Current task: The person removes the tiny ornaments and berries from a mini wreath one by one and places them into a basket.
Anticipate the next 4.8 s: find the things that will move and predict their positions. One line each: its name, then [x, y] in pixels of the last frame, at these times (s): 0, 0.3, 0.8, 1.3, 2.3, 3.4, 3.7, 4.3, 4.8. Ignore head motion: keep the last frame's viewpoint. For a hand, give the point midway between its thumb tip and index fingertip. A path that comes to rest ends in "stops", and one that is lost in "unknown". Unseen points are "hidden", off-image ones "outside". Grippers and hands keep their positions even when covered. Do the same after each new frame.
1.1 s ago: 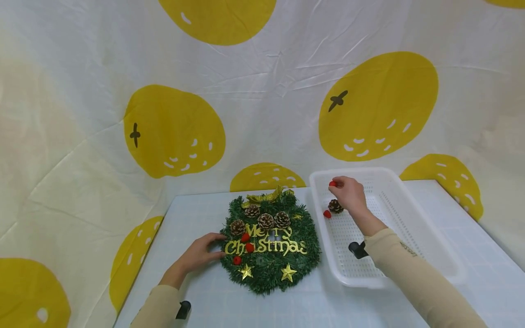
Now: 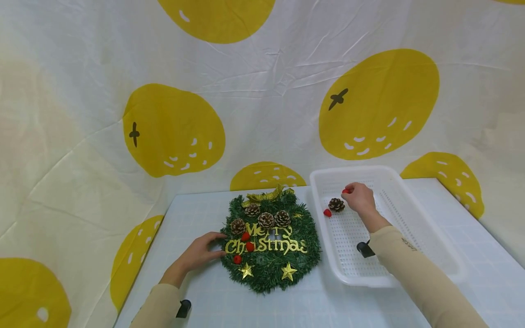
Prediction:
small red berry: [345, 192] [347, 194] [349, 199] [349, 201] [347, 205] stops
right hand: [347, 193] [349, 197] [351, 203] [351, 206] [343, 181] [288, 197] [280, 202] [267, 221] [260, 233]

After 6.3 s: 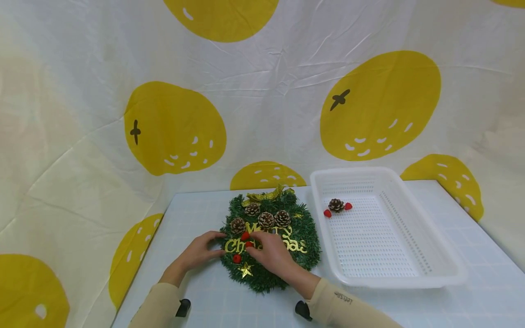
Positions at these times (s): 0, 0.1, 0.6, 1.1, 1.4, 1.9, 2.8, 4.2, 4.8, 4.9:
small red berry: [249, 245] [249, 245] [249, 245] [249, 245] [249, 245] [248, 246] [251, 230] [293, 173] [324, 170] [330, 170]
right hand: [246, 245] [245, 245] [244, 247] [245, 248] [245, 248] [245, 248] [248, 232] [290, 172] [323, 169] [329, 170]

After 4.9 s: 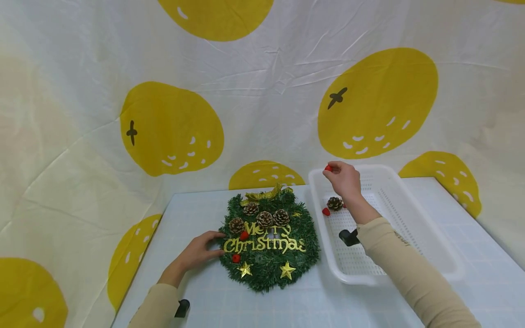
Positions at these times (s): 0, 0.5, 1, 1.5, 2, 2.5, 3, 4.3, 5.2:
small red berry: [328, 169] [351, 181] [354, 189] [353, 191] [354, 194] [349, 195] stops
right hand: [327, 168] [350, 181] [356, 190] [352, 192] [354, 198] [353, 192] [339, 177] [274, 196] [250, 223]

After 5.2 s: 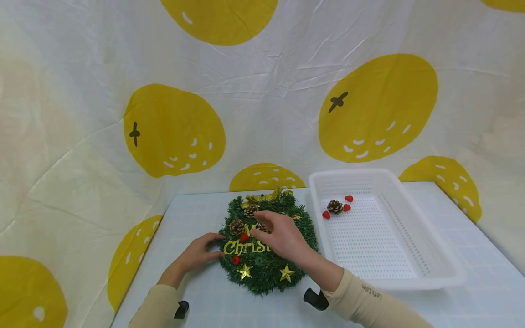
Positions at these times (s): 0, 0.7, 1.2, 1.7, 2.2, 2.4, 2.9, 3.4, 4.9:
right hand: [250, 225] [239, 240] [234, 251] [233, 257] [231, 258] [231, 258] [230, 261] stops

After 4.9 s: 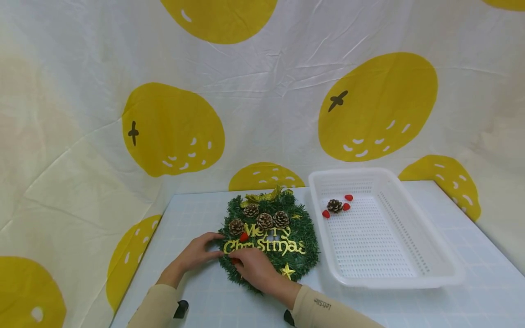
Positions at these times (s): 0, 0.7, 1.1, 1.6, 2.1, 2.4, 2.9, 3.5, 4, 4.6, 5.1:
small red berry: hidden [243, 244] [250, 219] [259, 197] [274, 178] [285, 174] [304, 170] [325, 173] [341, 181] [349, 194] [345, 200]
right hand: [228, 263] [238, 246] [245, 221] [254, 197] [271, 177] [281, 174] [302, 169] [324, 172] [341, 182] [351, 194] [353, 198]

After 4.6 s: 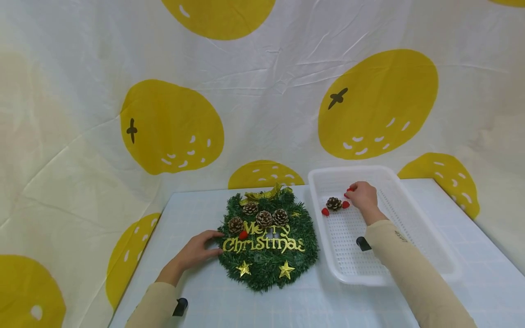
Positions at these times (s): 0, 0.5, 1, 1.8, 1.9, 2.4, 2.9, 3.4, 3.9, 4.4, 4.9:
right hand: [351, 192] [353, 196] [354, 189] [324, 169] [318, 170] [291, 176] [272, 191] [261, 203] [257, 208] [258, 216] [258, 219]

